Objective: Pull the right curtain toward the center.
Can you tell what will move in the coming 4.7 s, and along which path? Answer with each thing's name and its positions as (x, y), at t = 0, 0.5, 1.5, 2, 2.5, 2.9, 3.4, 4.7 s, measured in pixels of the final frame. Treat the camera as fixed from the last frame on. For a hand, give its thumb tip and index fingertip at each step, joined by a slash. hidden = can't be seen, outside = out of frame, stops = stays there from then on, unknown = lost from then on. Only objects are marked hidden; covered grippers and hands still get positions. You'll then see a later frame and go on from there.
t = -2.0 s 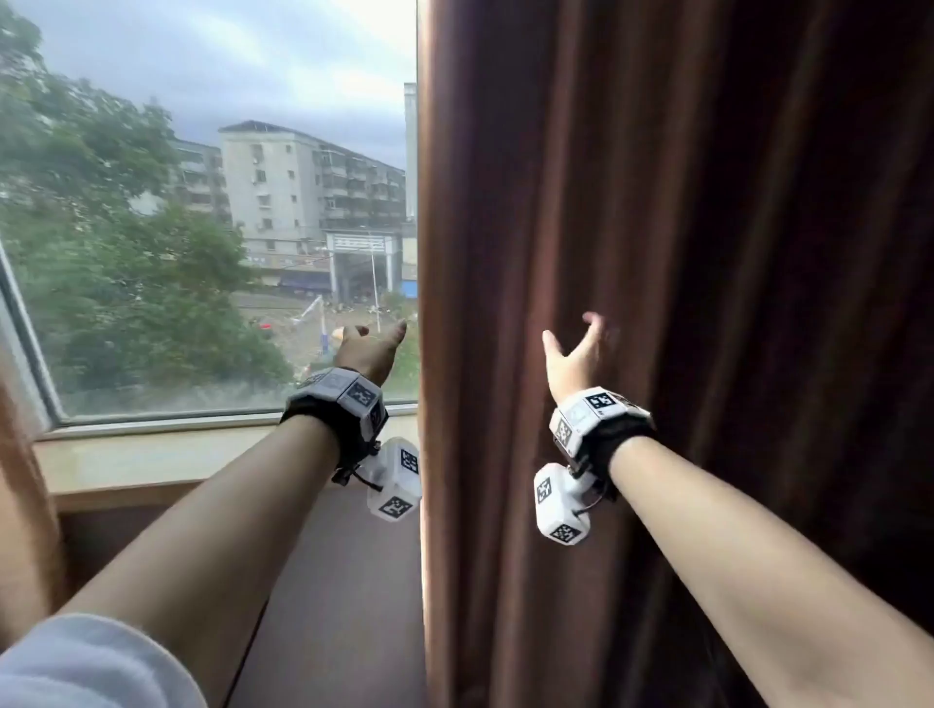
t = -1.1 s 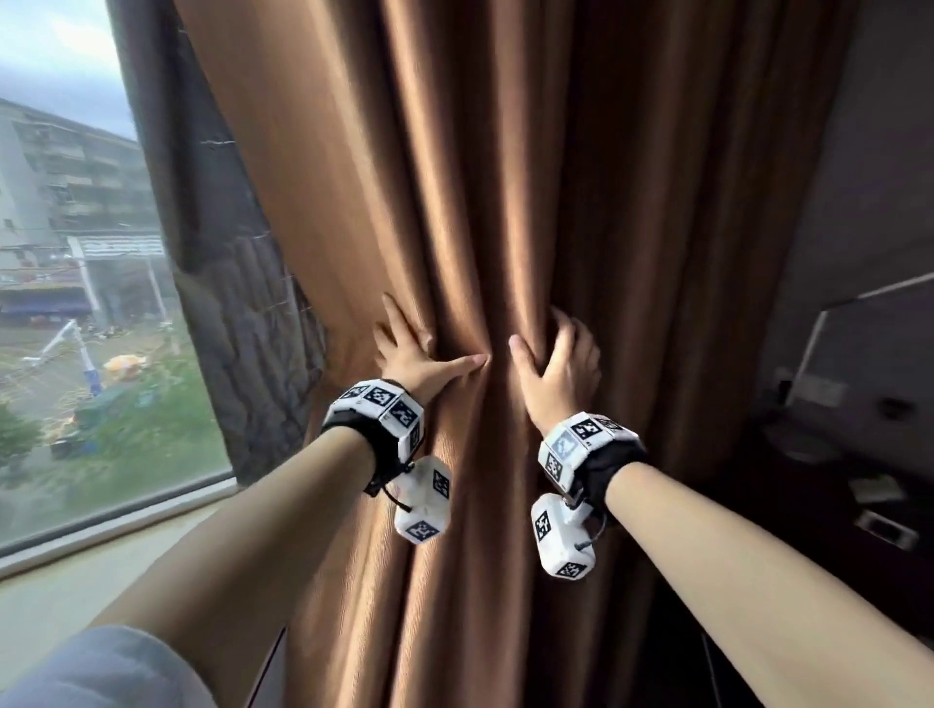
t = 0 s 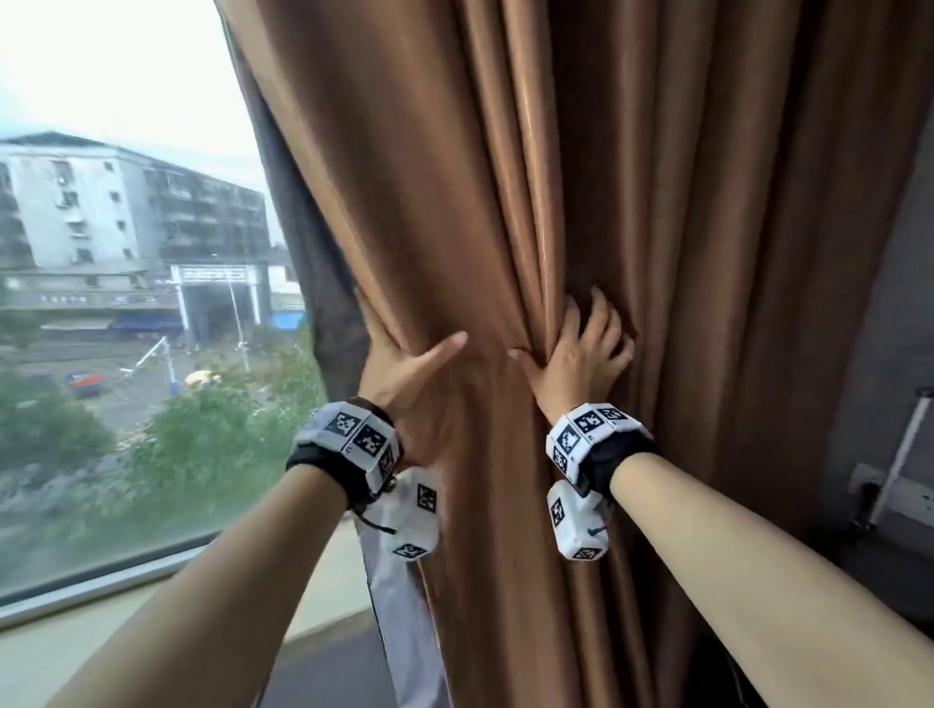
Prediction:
brown curtain: (555, 321) (718, 316) (794, 314) (742, 301) (747, 305) (729, 299) (714, 295) (696, 289)
white sheer curtain: hidden hidden hidden hidden hidden (833, 313) (833, 313) (798, 305)
grey blackout curtain liner: (333, 321) (593, 310) stops
left hand: (469, 337)/(371, 291) (678, 334)/(609, 302) (785, 326)/(713, 293) (746, 315)/(670, 299) (725, 310)/(667, 294) (725, 309)/(667, 294) (705, 316)/(664, 300) (694, 314)/(662, 300)
right hand: (510, 356)/(566, 306) (686, 338)/(765, 285) (809, 325)/(915, 300) (706, 355)/(709, 327) (793, 330)/(856, 311) (717, 345)/(732, 313) (745, 329)/(747, 318) (692, 346)/(678, 338)

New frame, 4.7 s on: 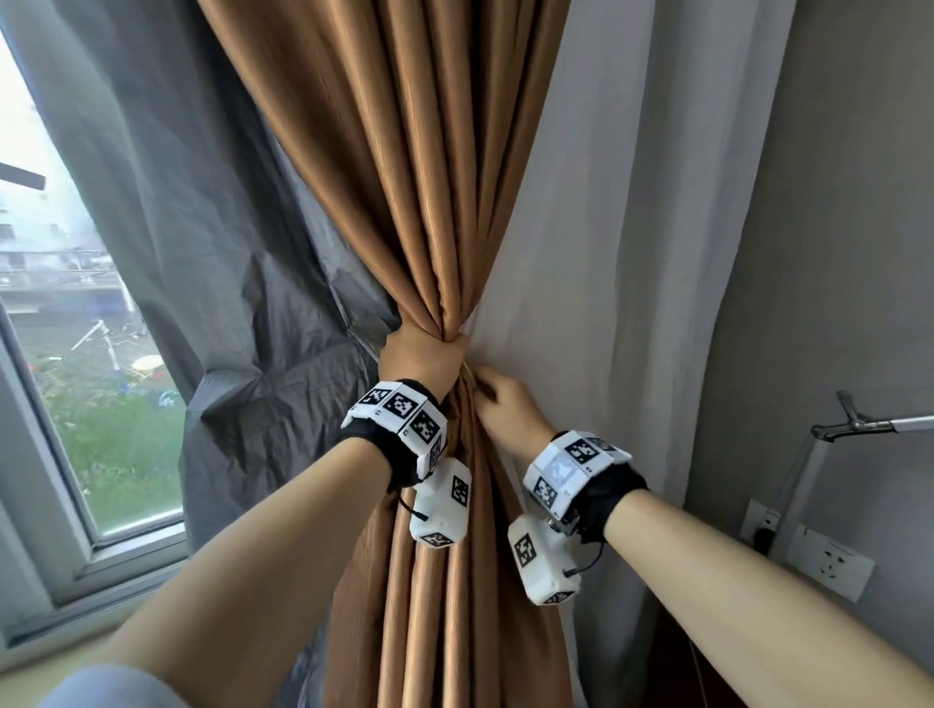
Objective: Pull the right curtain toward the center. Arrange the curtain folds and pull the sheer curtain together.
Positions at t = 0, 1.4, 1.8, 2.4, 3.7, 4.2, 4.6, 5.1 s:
brown curtain: (442, 292) (371, 288) (328, 293) (426, 284) (552, 283) (532, 272) (541, 285) (537, 282)
white sheer curtain: (606, 321) (521, 306) (448, 285) (549, 289) (654, 312) (630, 299) (611, 305) (635, 308)
grey blackout curtain liner: (270, 328) (270, 328) (270, 328) (327, 296) (461, 306) (437, 299) (440, 312) (439, 303)
left hand: (461, 332)/(422, 306) (440, 388)/(430, 352) (269, 387)/(178, 281) (469, 340)/(376, 274) (571, 308)/(521, 287) (572, 321)/(503, 289) (546, 317)/(503, 292) (544, 312)/(500, 291)
right hand: (465, 385)/(453, 369) (366, 336)/(410, 312) (357, 306)/(379, 308) (436, 338)/(434, 322) (654, 315)/(671, 309) (544, 355)/(537, 330) (559, 354)/(549, 334) (649, 315)/(735, 305)

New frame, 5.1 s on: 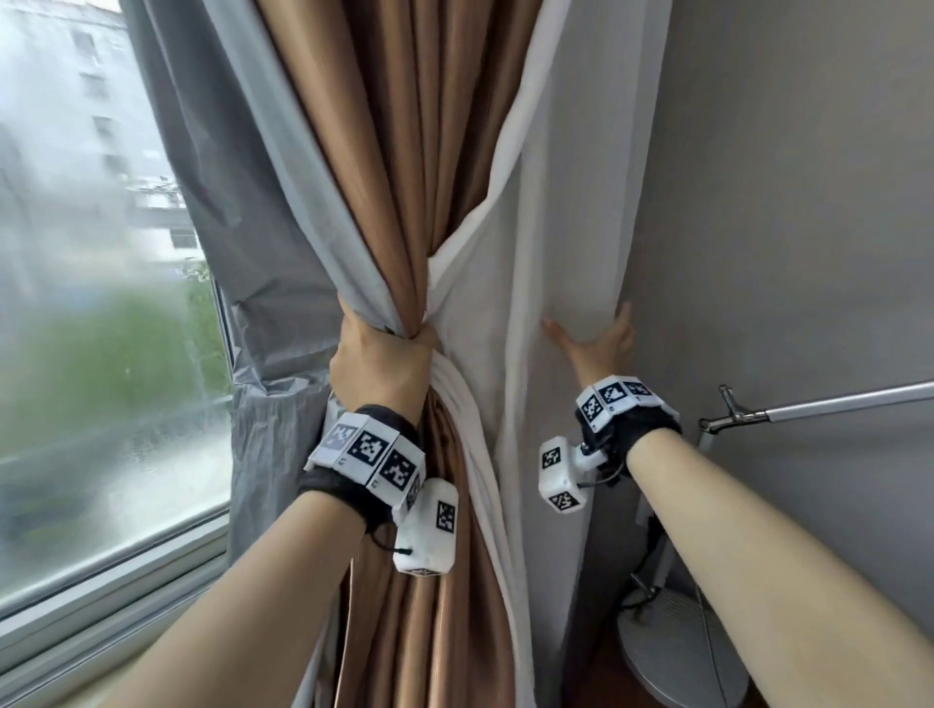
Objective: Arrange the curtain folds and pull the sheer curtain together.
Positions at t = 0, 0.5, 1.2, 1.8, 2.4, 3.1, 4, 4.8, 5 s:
brown curtain: (409, 285) (399, 289) (253, 280) (268, 294) (252, 279) (182, 292) outside (51, 341) (70, 344)
white sheer curtain: (525, 314) (504, 320) (398, 292) (412, 310) (368, 299) (347, 309) (140, 339) (201, 348) (194, 352)
grey blackout curtain liner: (285, 314) (279, 316) (121, 328) (156, 334) (139, 322) (69, 341) outside outside outside
left hand: (419, 322)/(363, 297) (437, 313)/(343, 285) (310, 336)/(230, 300) (300, 322)/(245, 307) (295, 320)/(239, 306) (235, 346)/(197, 328) outside (167, 391)/(80, 341) (197, 389)/(169, 340)
right hand: (541, 317)/(625, 302) (485, 338)/(479, 323) (300, 394)/(291, 355) (409, 334)/(433, 307) (303, 373)/(290, 336) (421, 339)/(463, 330) (208, 340)/(188, 367) (99, 503)/(160, 412) (101, 539)/(93, 440)

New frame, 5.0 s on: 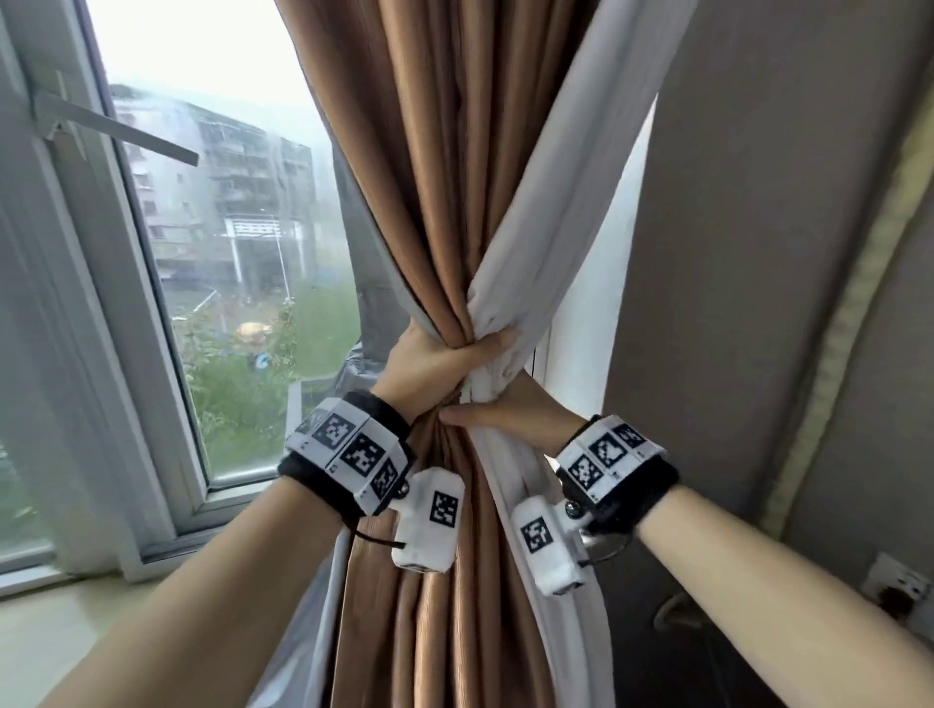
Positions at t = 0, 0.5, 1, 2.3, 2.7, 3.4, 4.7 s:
brown curtain: (450, 292) (464, 305) (509, 285) (531, 306) (542, 300) (496, 314) (540, 330)
white sheer curtain: (511, 307) (566, 317) (561, 300) (634, 312) (619, 291) (588, 297) (654, 270)
grey blackout curtain liner: (379, 307) (353, 277) (458, 284) (444, 286) (467, 288) (423, 304) (408, 351)
left hand: (520, 329)/(489, 298) (476, 334)/(406, 289) (563, 349)/(485, 305) (553, 354)/(491, 298) (568, 351)/(512, 305) (515, 360)/(506, 356) (455, 481)/(459, 472)
right hand: (444, 413)/(444, 353) (494, 388)/(501, 367) (533, 311)/(549, 294) (572, 339)/(542, 349) (532, 355)/(517, 342) (454, 394)/(467, 347) (522, 370)/(535, 344)

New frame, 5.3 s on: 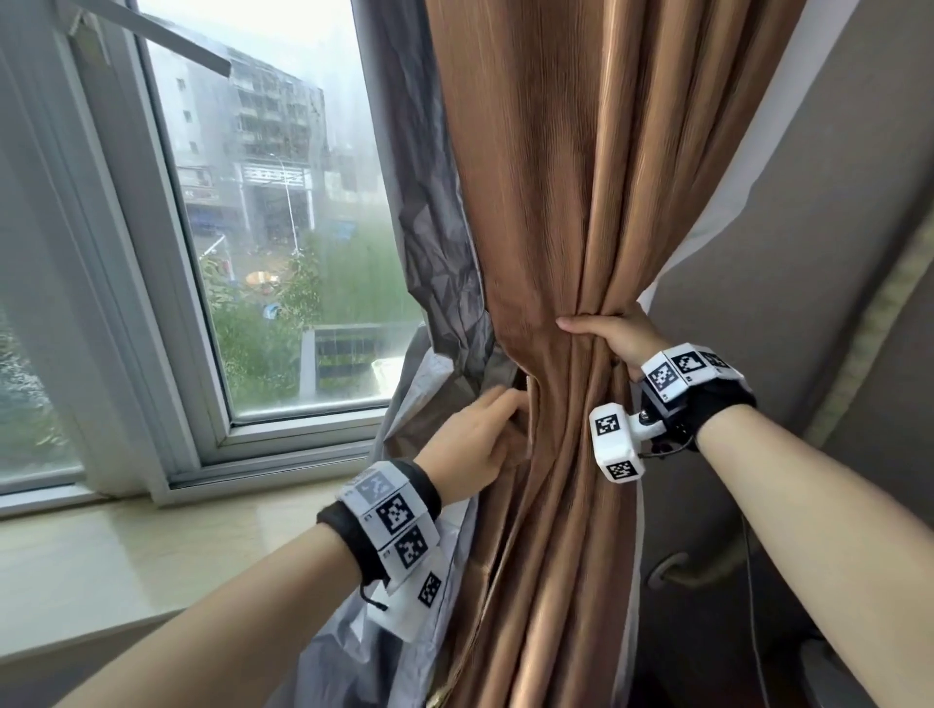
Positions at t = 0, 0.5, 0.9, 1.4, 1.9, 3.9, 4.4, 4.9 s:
brown curtain: (569, 292) (572, 291) (566, 287) (561, 296) (563, 292) (583, 276) (609, 290) (576, 288)
white sheer curtain: (700, 234) (702, 234) (695, 234) (693, 240) (689, 237) (763, 224) (794, 238) (731, 232)
grey blackout curtain liner: (445, 299) (445, 299) (445, 299) (445, 299) (445, 299) (477, 272) (481, 270) (486, 266)
brown fabric tieback strap: (499, 453) (477, 451) (421, 411) (368, 392) (368, 442) (476, 384) (474, 374) (471, 361)
left hand: (506, 431)/(536, 403) (512, 425)/(493, 428) (447, 365)/(453, 383) (393, 378)/(352, 404) (350, 441)/(349, 451) (486, 310)/(479, 299) unknown
right hand: (557, 325)/(570, 301) (555, 326)/(567, 302) (553, 323)/(565, 300) (552, 319)/(565, 294) (546, 321)/(564, 300) (589, 369)/(575, 350) (610, 375)/(604, 352) (558, 341)/(562, 308)

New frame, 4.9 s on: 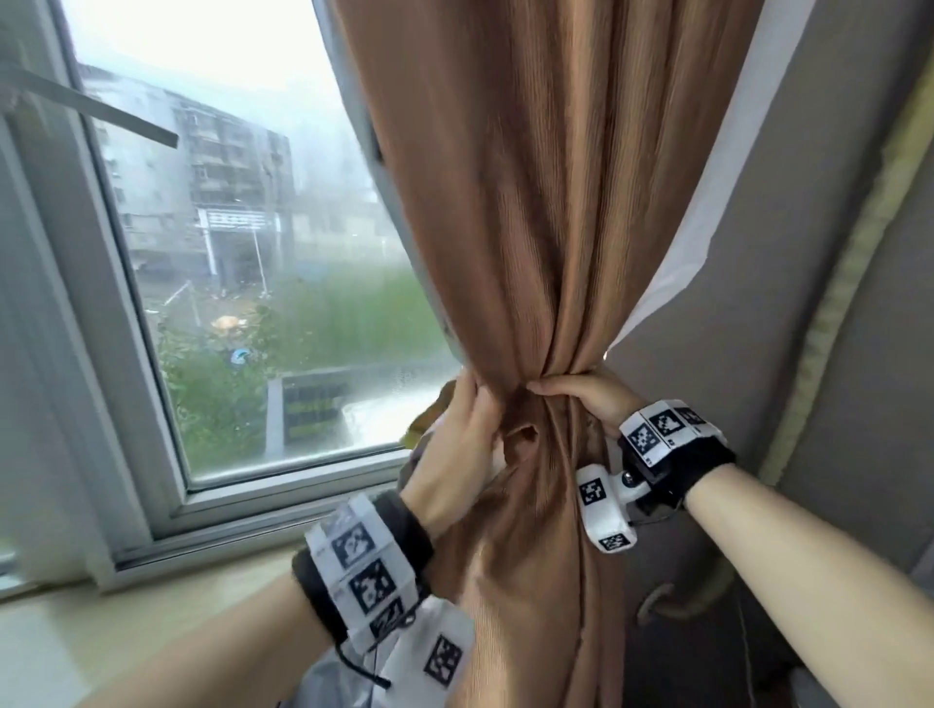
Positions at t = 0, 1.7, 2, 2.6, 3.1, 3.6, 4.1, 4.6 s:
brown curtain: (533, 336) hidden (406, 363) (452, 371) (436, 361) (401, 365) (411, 367) (412, 361)
white sheer curtain: (671, 277) hidden (525, 366) (536, 302) (507, 319) (472, 341) (484, 333) (489, 315)
grey blackout curtain liner: (442, 321) hidden hidden hidden hidden (489, 377) hidden hidden

